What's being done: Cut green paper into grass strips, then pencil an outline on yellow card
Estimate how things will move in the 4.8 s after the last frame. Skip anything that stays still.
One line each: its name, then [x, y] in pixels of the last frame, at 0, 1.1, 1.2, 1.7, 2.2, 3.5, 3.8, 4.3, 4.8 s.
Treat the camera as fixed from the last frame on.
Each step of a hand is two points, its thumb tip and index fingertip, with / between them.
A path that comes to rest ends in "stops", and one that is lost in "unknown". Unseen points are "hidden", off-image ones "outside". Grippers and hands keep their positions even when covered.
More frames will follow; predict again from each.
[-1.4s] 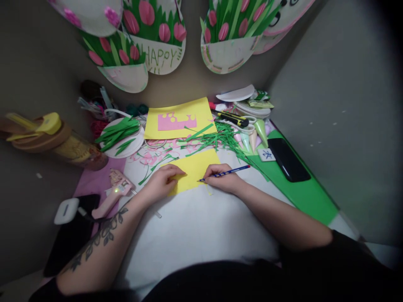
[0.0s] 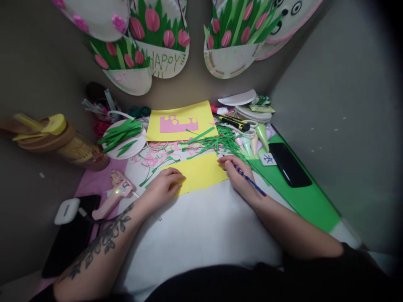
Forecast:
blue pencil: [247, 178] [228, 177] [227, 177] [225, 178] [225, 178] [224, 176] [225, 176] [229, 174] [225, 178]
small yellow card: [195, 172] [184, 173] stops
right hand: [225, 162]/[220, 160] [206, 179]/[207, 179] [206, 179]/[207, 179] [205, 179]/[206, 180] [205, 182]/[206, 185] [205, 181]/[206, 183] [207, 185]/[208, 186] [210, 183]/[213, 184] [208, 185]/[209, 188]

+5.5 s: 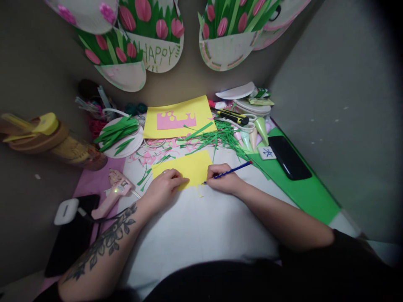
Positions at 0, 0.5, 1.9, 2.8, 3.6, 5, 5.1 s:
right hand: [209, 181]/[212, 182] [209, 175]/[211, 177] [208, 174]/[209, 176] [204, 176]/[205, 178] [206, 175]/[208, 177] stops

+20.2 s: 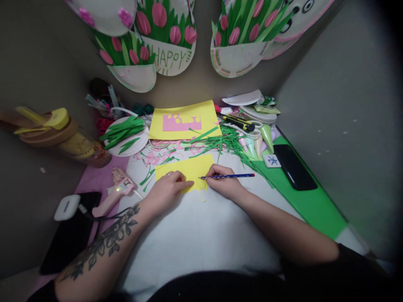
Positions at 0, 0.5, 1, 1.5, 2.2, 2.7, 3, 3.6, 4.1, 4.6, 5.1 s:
blue pencil: [227, 176] [228, 177] [228, 177] [228, 178] [228, 178] [229, 176] [230, 177] [229, 177] [230, 175] [241, 166] [247, 166]
left hand: [182, 186]/[194, 184] [182, 187]/[194, 184] [181, 186]/[193, 184] [181, 186]/[193, 184] [181, 186]/[193, 183] [181, 186]/[193, 184] [181, 186]/[193, 184] [181, 186]/[193, 183] [182, 186]/[194, 184] [180, 183]/[190, 174] [171, 172]/[171, 161]
right hand: [208, 179]/[209, 180] [208, 179]/[210, 180] [209, 179]/[210, 181] [208, 179]/[210, 181] [209, 179]/[210, 180] [210, 179]/[211, 179] [210, 179]/[213, 180] [210, 178]/[213, 180] [211, 178]/[215, 180] [220, 169]/[225, 169] [226, 162]/[223, 162]

